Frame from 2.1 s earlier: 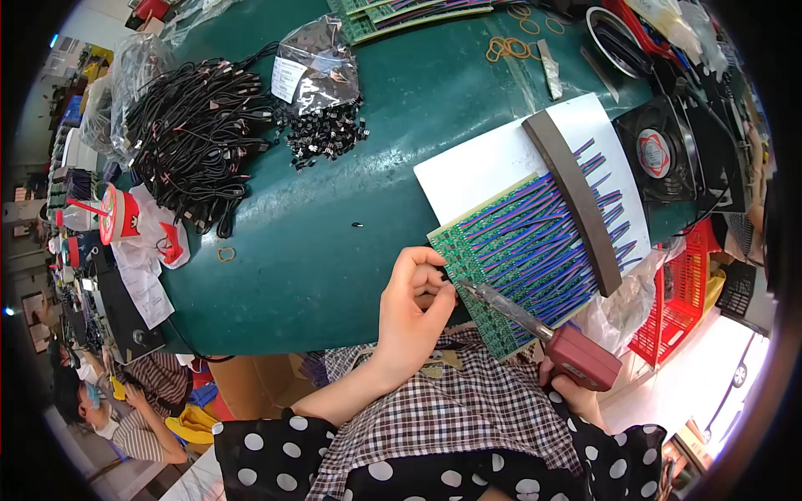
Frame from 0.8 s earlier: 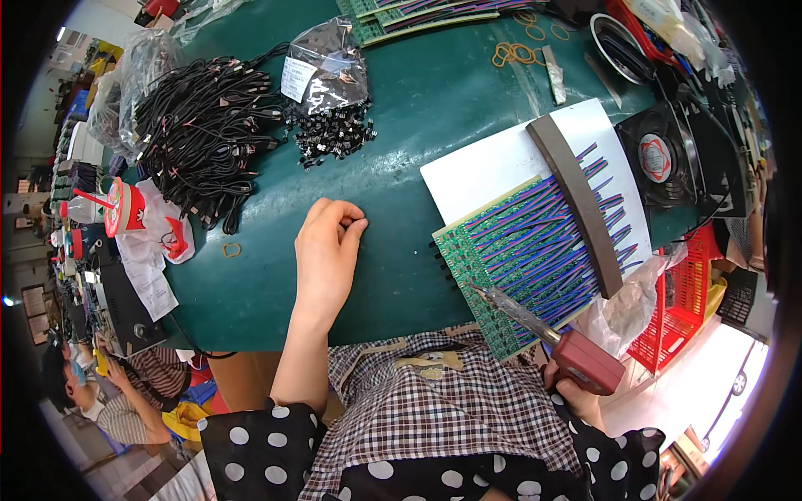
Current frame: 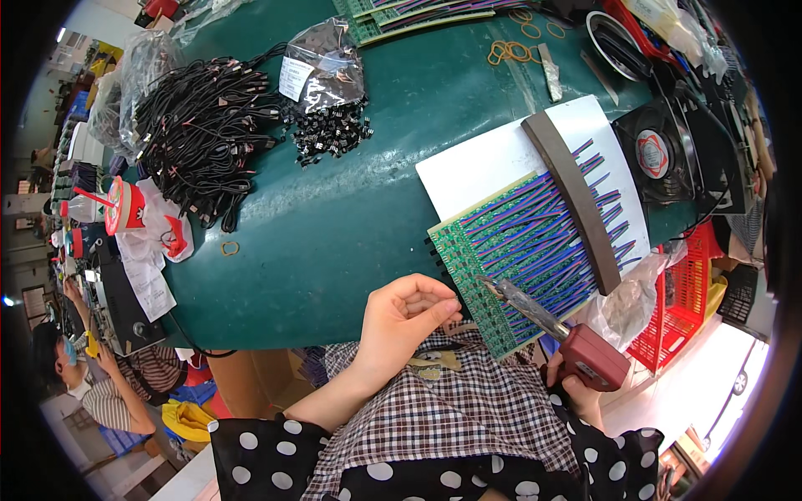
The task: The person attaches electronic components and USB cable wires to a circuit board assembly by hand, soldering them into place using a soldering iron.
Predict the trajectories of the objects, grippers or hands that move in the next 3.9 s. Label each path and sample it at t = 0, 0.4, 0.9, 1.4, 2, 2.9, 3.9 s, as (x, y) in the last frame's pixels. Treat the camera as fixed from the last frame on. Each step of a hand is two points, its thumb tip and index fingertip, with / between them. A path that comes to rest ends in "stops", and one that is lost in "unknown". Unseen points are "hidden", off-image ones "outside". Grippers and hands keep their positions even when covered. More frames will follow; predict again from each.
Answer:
small black electronic component: (456, 299) (451, 290) (450, 286) (449, 285) (449, 285) (454, 277) hidden
small black electronic component: hidden hidden hidden hidden hidden (310, 163) (462, 309)
left hand: (450, 303)/(451, 296) (453, 294)/(439, 284) (455, 292)/(441, 280) (454, 291)/(442, 283) (454, 291)/(441, 284) (317, 180)/(302, 165) (458, 311)/(449, 301)
right hand: (559, 387)/(561, 343) (556, 387)/(555, 348) (551, 388)/(548, 360) (546, 386)/(545, 360) (548, 389)/(547, 370) (571, 377)/(567, 338) (567, 385)/(563, 344)

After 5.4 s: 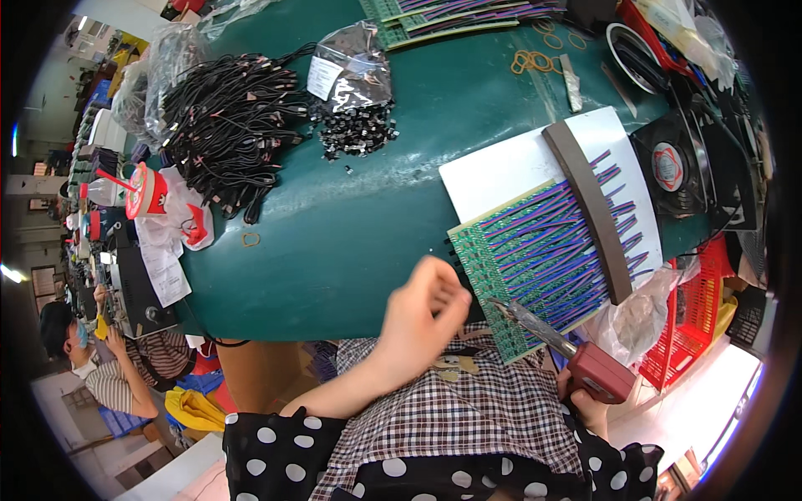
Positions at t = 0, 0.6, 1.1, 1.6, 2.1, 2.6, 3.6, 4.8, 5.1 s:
soldering gun with dark red body: (597, 371) (588, 375) (601, 366) (685, 350) (701, 309) (604, 378) (584, 380) (596, 379) (602, 372)
small black electronic component: hidden (336, 164) (350, 190) (354, 241) (460, 316) (468, 302) (472, 302) (475, 299) (476, 296)
left hand: (460, 292)/(450, 286) (340, 167)/(333, 164) (347, 207)/(349, 189) (355, 245)/(354, 235) (453, 328)/(457, 314) (473, 312)/(456, 297) (475, 311)/(462, 298) (476, 310)/(463, 299) (337, 200)/(329, 176)
right hand: (569, 399)/(566, 368) (562, 403)/(562, 373) (574, 396)/(572, 360) (680, 381)/(673, 336) (708, 323)/(707, 295) (575, 407)/(570, 371) (554, 406)/(564, 360) (569, 407)/(561, 374) (578, 403)/(573, 362)

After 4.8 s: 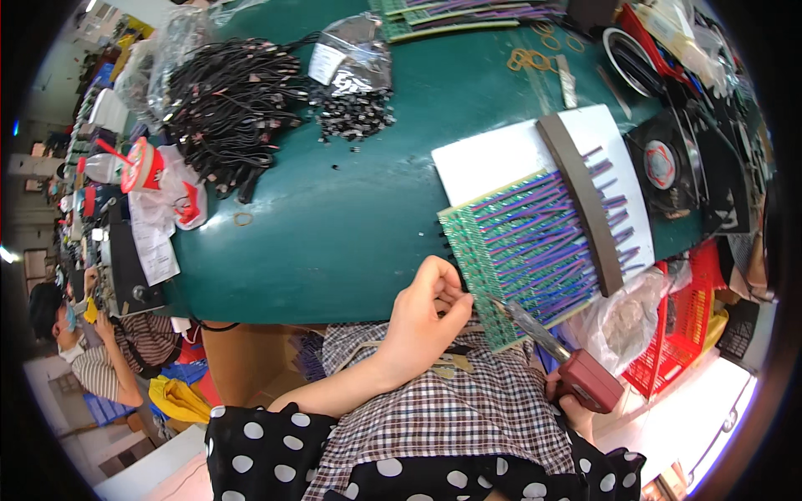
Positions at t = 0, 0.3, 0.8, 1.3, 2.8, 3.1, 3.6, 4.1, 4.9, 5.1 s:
small black electronic component: (335, 167) (335, 167) (431, 273) (467, 305) (471, 300) hidden hidden hidden hidden hidden
small black electronic component: (355, 149) (355, 149) (355, 149) (355, 149) (355, 149) (359, 149) (421, 264) (473, 314) stops
left hand: (467, 299)/(455, 286) (336, 183)/(329, 159) (425, 273)/(425, 271) (469, 310)/(453, 301) (362, 168)/(354, 154) (353, 157)/(348, 153) (413, 263)/(416, 260) (471, 318)/(462, 304) (474, 321)/(466, 311) (475, 323)/(467, 311)
right hand: (558, 405)/(551, 372) (567, 401)/(563, 361) (560, 399)/(559, 362) (556, 413)/(556, 369) (565, 401)/(567, 365) (562, 407)/(558, 376) (555, 407)/(559, 373) (566, 409)/(555, 381) (562, 410)/(558, 372) (562, 407)/(552, 384)

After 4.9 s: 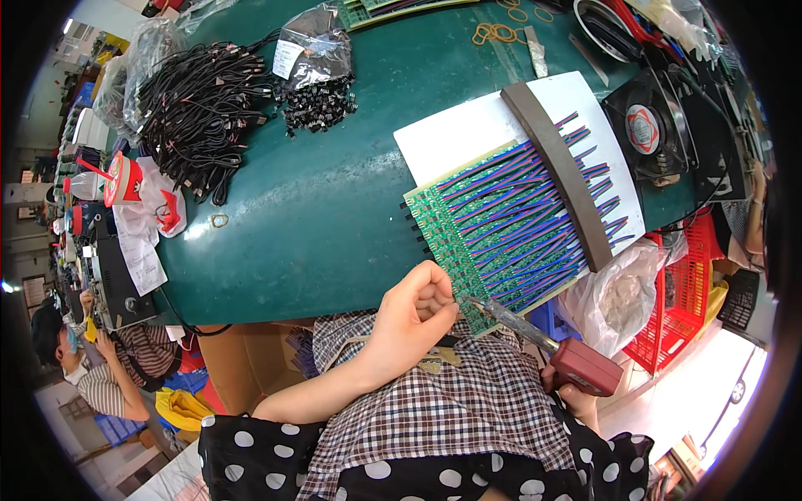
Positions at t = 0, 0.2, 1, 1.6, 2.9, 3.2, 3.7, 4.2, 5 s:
soldering gun with dark red body: (581, 364) (580, 364) (575, 368) (574, 369) (600, 346) (597, 348) (587, 370) (582, 373) (578, 374)
small black electronic component: hidden hidden hidden hidden (295, 136) (342, 202) (457, 311) (452, 303) (454, 305)
left hand: (454, 307)/(444, 296) (456, 308)/(445, 296) (452, 307)/(444, 295) (453, 306)/(444, 295) (288, 136)/(284, 138) (329, 205)/(337, 198) (455, 318)/(442, 305) (454, 311)/(439, 298) (457, 310)/(446, 301)
right hand: (558, 394)/(552, 353) (558, 391)/(547, 367) (549, 396)/(553, 349) (541, 398)/(551, 351) (574, 380)/(575, 331) (573, 382)/(574, 331) (563, 398)/(557, 356) (556, 399)/(552, 365) (552, 402)/(554, 357)

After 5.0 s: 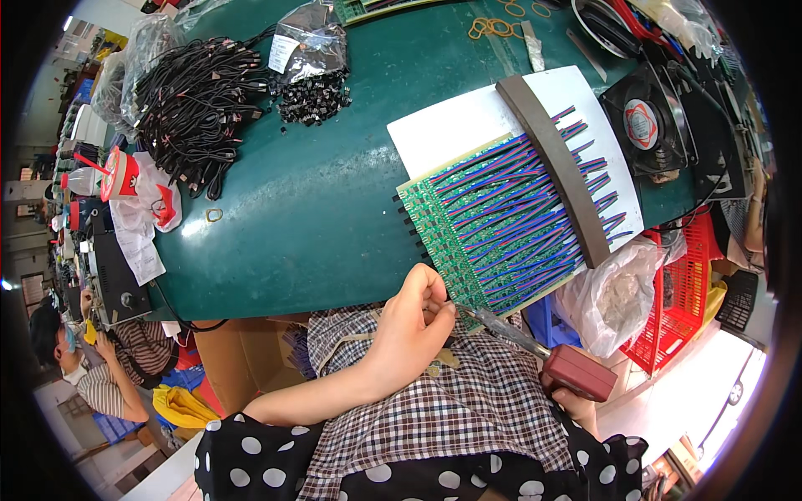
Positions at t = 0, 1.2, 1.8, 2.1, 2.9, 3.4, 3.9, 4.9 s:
soldering gun with dark red body: (575, 372) (604, 345) (603, 350) (602, 351) (581, 368) (576, 368) (578, 371) (606, 322)
green circuit board panel with colored wires: (490, 232) (490, 232) (490, 232) (490, 232) (490, 232) (490, 232) (490, 232) (504, 246)
small black electronic component: (449, 301) (451, 283) hidden hidden hidden hidden hidden hidden
small black electronic component: hidden (287, 125) (323, 189) (446, 315) (448, 305) (448, 303) (448, 304) hidden
left hand: (451, 305)/(440, 296) (288, 132)/(272, 126) (317, 191)/(320, 187) (439, 316)/(435, 312) (452, 314)/(435, 305) (452, 311)/(435, 304) (452, 313)/(436, 305) (446, 269)/(432, 263)
right hand: (549, 401)/(551, 354) (585, 377)/(580, 329) (581, 382)/(573, 336) (583, 383)/(573, 337) (563, 398)/(555, 355) (552, 397)/(554, 348) (556, 398)/(551, 356) (584, 359)/(595, 321)

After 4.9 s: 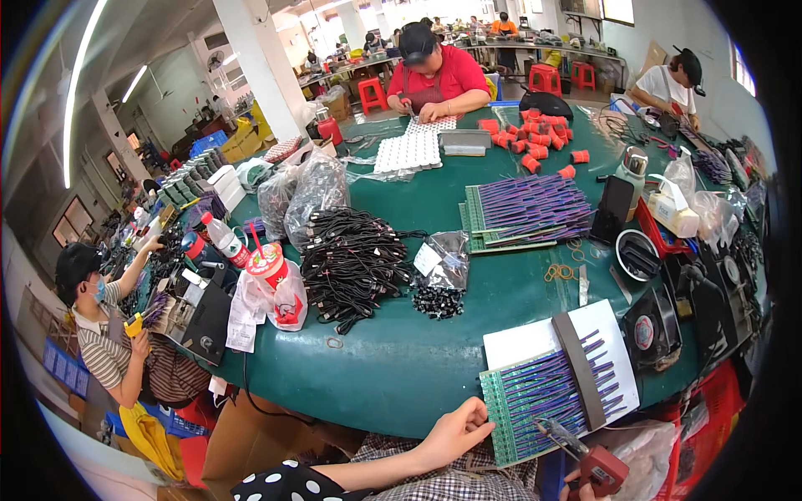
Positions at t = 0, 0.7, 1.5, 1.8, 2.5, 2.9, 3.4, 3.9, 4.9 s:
soldering gun with dark red body: (601, 468) (601, 468) (596, 477) (595, 479) (594, 478) (595, 478) (593, 484) outside outside
green circuit board panel with colored wires: (535, 406) (527, 392) stops
small black electronic component: hidden hidden (420, 318) (442, 375) (460, 423) (446, 393) (474, 444) stops
left hand: (492, 426)/(483, 421) (432, 346)/(430, 335) (418, 327)/(420, 316) (437, 372)/(440, 362) (453, 423)/(461, 416) (440, 397)/(444, 391) (465, 445)/(470, 439) (475, 451)/(473, 442) (479, 452)/(476, 439)
right hand: (580, 496)/(593, 469) (582, 486)/(590, 461) (576, 495)/(586, 468) (575, 497)/(582, 469) (576, 495)/(577, 469) (575, 497)/(578, 469) outside/(574, 477) outside/(553, 498) outside

